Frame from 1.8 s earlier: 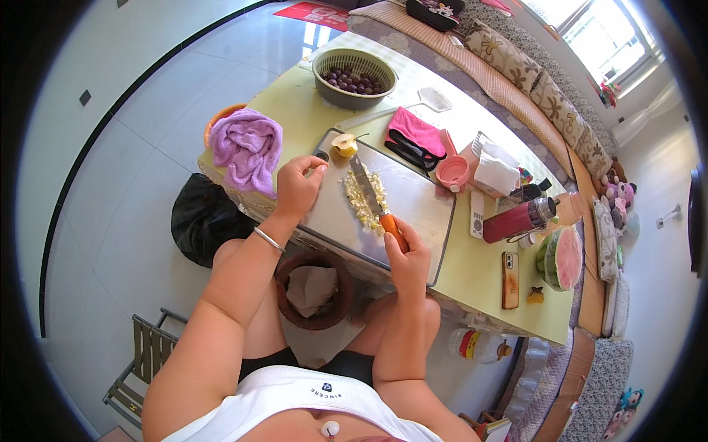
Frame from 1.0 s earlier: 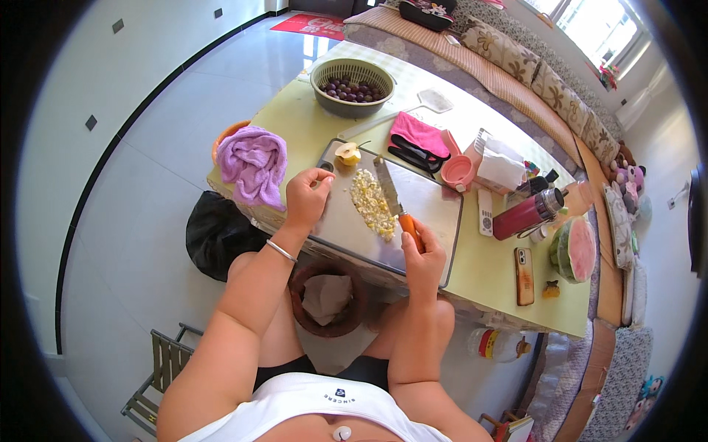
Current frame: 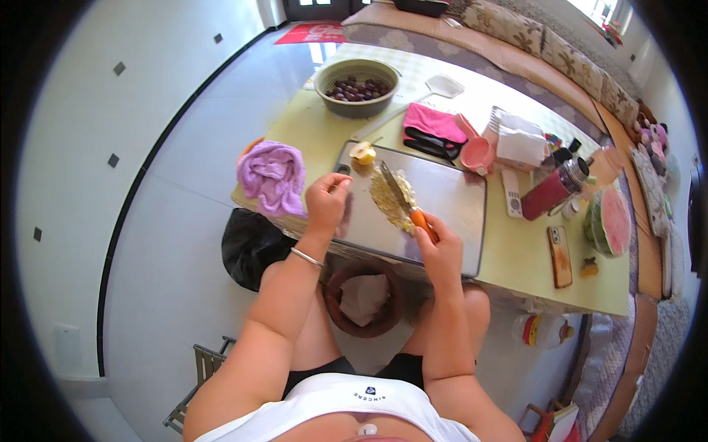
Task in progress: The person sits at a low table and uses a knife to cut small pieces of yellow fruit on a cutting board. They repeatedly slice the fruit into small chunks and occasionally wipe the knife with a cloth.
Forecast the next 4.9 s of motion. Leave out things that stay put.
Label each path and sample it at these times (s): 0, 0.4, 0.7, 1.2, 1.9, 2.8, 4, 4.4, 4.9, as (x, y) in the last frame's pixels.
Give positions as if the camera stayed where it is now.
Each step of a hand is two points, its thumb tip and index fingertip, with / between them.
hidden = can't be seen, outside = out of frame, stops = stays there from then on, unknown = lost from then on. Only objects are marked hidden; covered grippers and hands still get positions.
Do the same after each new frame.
knife with orange handle: (405, 203) (398, 201) (406, 204) (405, 203) (408, 204) (404, 204) (400, 210) (394, 215) (412, 202)

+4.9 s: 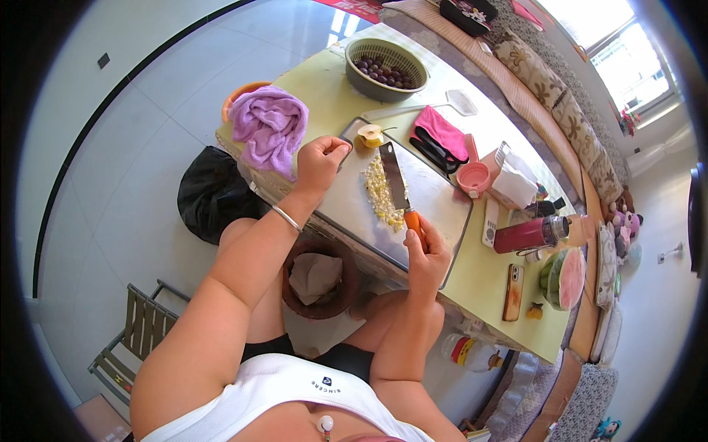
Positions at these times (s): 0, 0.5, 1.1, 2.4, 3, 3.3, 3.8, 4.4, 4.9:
knife with orange handle: (404, 200) (399, 202) (407, 201) (413, 204) (418, 204) (413, 203) (410, 202) (407, 202) (413, 198)
right hand: (406, 231)/(413, 217) (408, 231)/(415, 216) (413, 230)/(420, 216) (420, 230)/(427, 218) (421, 227)/(429, 217) (418, 228)/(425, 217) stops

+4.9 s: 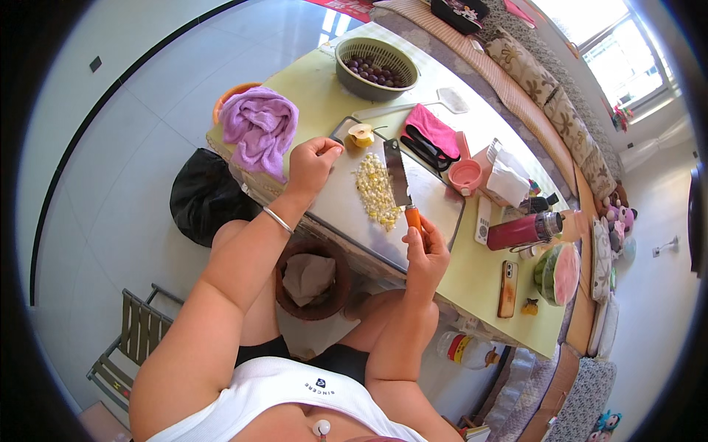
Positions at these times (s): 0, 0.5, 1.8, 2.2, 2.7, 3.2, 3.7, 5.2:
knife with orange handle: (405, 197) (393, 202) (401, 203) (402, 197) (395, 203) (396, 204) (403, 198) (427, 200)
right hand: (411, 228)/(416, 216) (403, 229)/(407, 220) (418, 226)/(416, 218) (418, 226)/(416, 218) (414, 226)/(412, 219) (413, 227)/(411, 218) (418, 227)/(415, 220) (435, 222)/(435, 215)

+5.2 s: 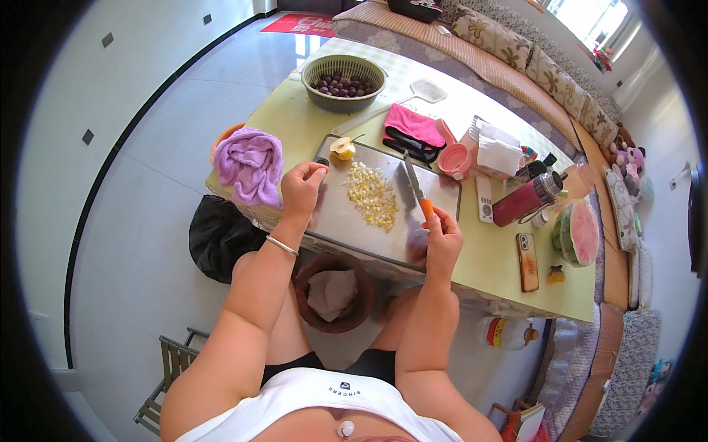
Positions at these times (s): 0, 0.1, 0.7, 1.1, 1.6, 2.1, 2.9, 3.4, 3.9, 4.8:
knife with orange handle: (419, 193) (414, 191) (423, 203) (412, 221) (412, 223) (396, 221) (381, 209) (373, 202) (377, 202) (372, 206)
left hand: (322, 170)/(325, 170) (321, 169)/(324, 169) (327, 169)/(330, 169) (322, 171)/(326, 172) (311, 197)/(315, 196) (304, 258)/(305, 220) stops
right hand: (432, 212)/(431, 206) (427, 213)/(426, 206) (440, 223)/(438, 216) (429, 244)/(426, 237) (416, 245)/(413, 241) (387, 242)/(396, 228) (374, 236)/(384, 222) (372, 227)/(378, 213) (377, 222)/(383, 205) (380, 231)/(381, 210)

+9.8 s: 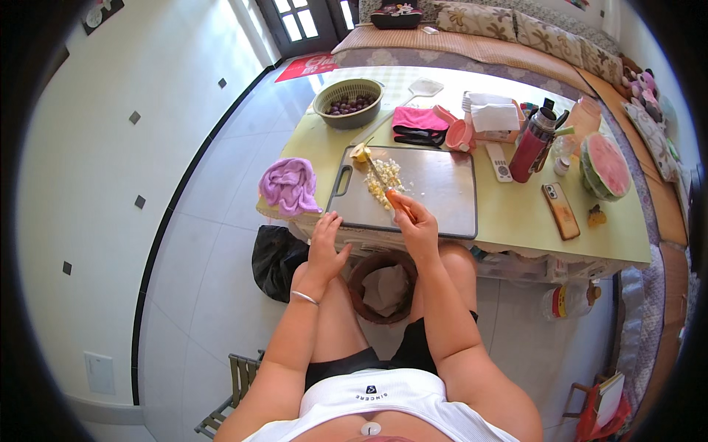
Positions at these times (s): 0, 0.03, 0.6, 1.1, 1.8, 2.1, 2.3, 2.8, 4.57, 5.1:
knife with orange handle: (385, 187) (385, 187) (383, 194) (388, 190) (393, 190) (393, 188) (396, 186) (392, 194) (399, 189) (399, 205)
right hand: (398, 210)/(394, 196) (398, 210)/(394, 196) (397, 212)/(392, 200) (400, 210)/(396, 198) (403, 209)/(399, 197) (403, 208)/(400, 196) (405, 208)/(403, 195) (403, 211)/(399, 198) (414, 212)/(412, 199) (420, 218)/(415, 205)

